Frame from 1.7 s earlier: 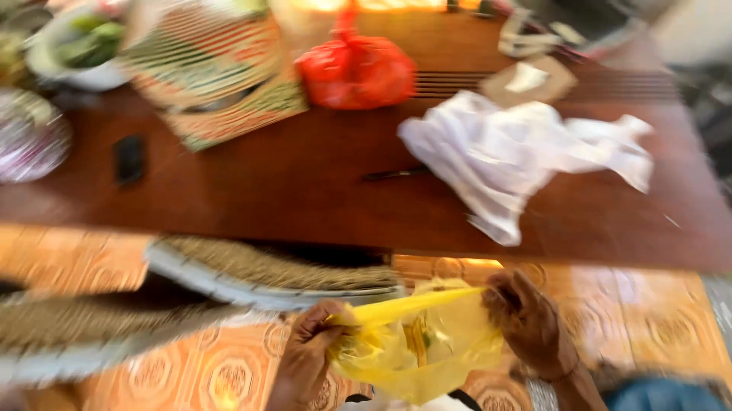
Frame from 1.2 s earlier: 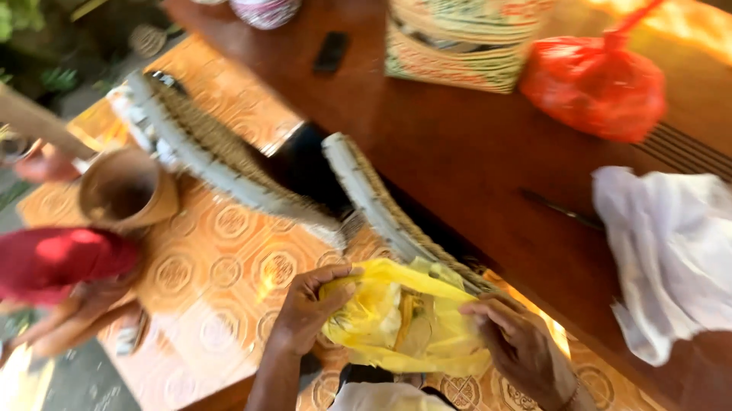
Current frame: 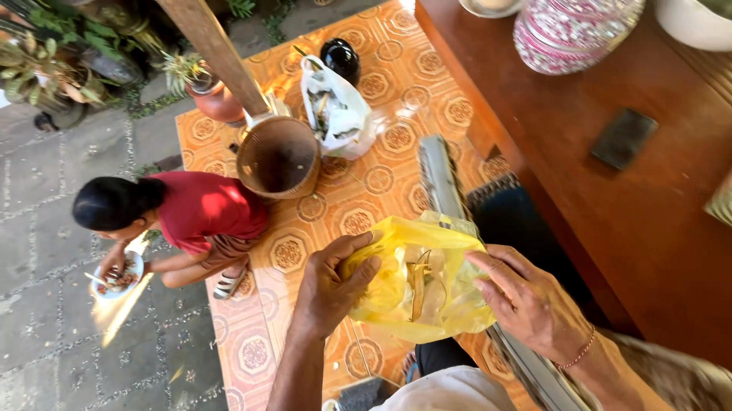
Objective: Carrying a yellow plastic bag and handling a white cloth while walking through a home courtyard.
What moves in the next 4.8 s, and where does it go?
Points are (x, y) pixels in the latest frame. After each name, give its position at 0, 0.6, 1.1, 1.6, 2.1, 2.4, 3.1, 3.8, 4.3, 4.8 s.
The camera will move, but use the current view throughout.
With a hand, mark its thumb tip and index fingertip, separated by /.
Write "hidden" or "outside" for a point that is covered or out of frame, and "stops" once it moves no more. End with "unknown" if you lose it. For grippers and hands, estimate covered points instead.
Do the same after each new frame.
yellow plastic bag with scraps: (417, 280) (365, 144) (363, 62) outside outside outside outside outside outside outside
left hand: (378, 260)/(375, 238) (328, 142)/(324, 127) (333, 53)/(335, 42) outside outside outside outside outside outside outside
right hand: (478, 283)/(470, 252) (416, 139)/(409, 119) (402, 65)/(402, 46) outside outside outside outside outside outside outside

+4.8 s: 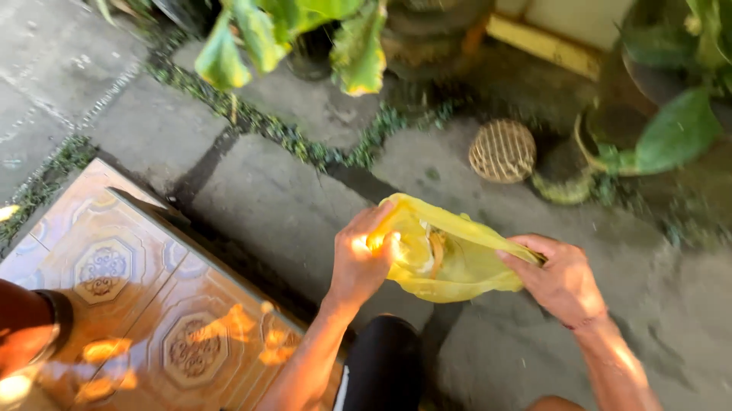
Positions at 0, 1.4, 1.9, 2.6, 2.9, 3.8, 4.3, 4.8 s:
yellow plastic bag with scraps: (446, 251) (343, 211) (363, 180) (298, 211) (267, 226) (208, 220) (160, 143) (113, 88)
left hand: (394, 237)/(394, 203) (303, 236)/(284, 226) (313, 201)/(297, 179) (230, 229)/(236, 218) (190, 259)/(188, 232) (175, 267)/(161, 257) (149, 169)/(127, 166) (82, 119)/(71, 108)
right hand: (503, 256)/(506, 246) (372, 175)/(364, 170) (389, 135)/(383, 127) (323, 144)/(320, 140) (300, 160)/(297, 163) (218, 151)/(205, 150) (165, 99)/(165, 103) (132, 52)/(129, 43)

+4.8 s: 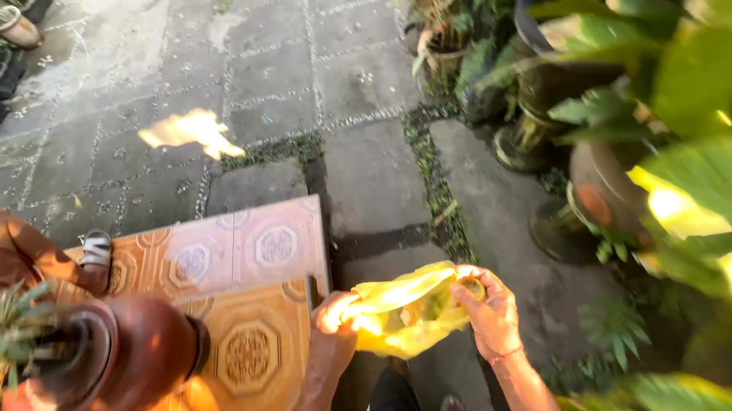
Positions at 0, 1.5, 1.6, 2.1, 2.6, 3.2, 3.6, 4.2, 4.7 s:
yellow plastic bag with scraps: (406, 311) outside outside outside outside outside outside outside outside
left hand: (354, 315)/(356, 297) outside outside outside outside outside outside outside outside
right hand: (453, 288)/(458, 271) outside outside outside outside outside outside outside outside

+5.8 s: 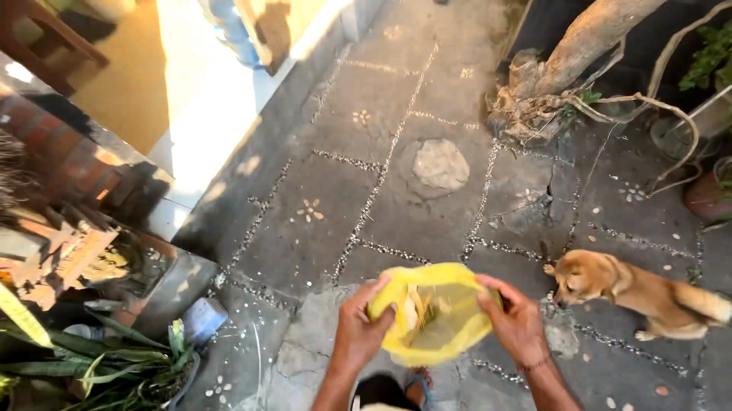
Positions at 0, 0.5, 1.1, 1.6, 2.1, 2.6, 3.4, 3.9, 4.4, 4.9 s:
yellow plastic bag with scraps: (432, 313) (451, 124) outside outside outside outside outside outside outside outside
left hand: (391, 307)/(388, 278) (421, 132)/(420, 121) outside outside outside outside outside outside outside outside
right hand: (481, 298)/(480, 280) (494, 100)/(488, 98) outside outside outside outside outside outside outside outside

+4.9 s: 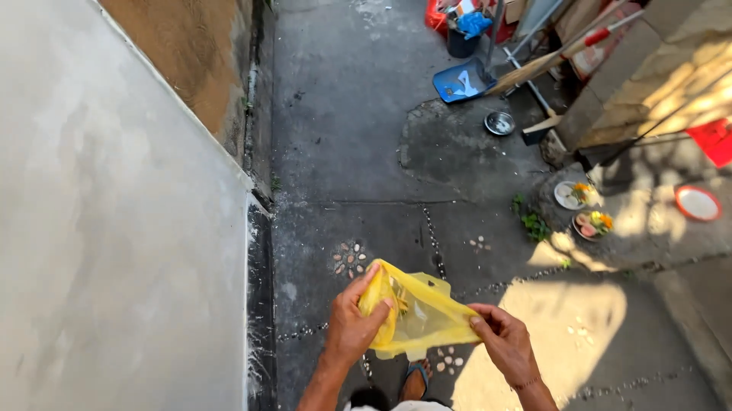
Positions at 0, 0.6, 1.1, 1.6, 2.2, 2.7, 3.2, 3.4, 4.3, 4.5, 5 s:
yellow plastic bag with scraps: (414, 312) (361, 74) outside outside outside outside outside outside outside outside outside
left hand: (385, 301)/(376, 265) (333, 63)/(324, 47) outside outside outside outside outside outside outside outside outside
right hand: (473, 315)/(468, 304) (418, 71)/(414, 66) outside outside outside outside outside outside outside outside outside

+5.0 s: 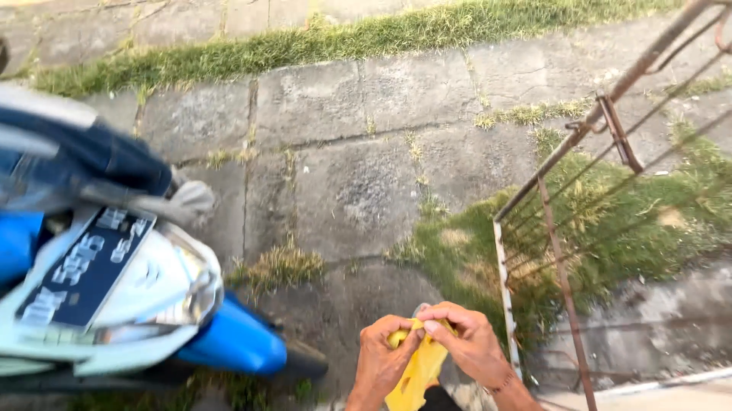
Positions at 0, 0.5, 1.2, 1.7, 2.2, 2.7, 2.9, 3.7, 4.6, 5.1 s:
yellow plastic bag with scraps: (416, 365) (449, 146) (512, 12) outside outside outside outside outside outside outside
left hand: (420, 332)/(416, 327) (451, 130)/(448, 129) outside outside outside outside outside outside outside outside
right hand: (430, 327)/(421, 321) (464, 147)/(461, 135) (537, 16)/(535, 15) outside outside outside outside outside outside outside

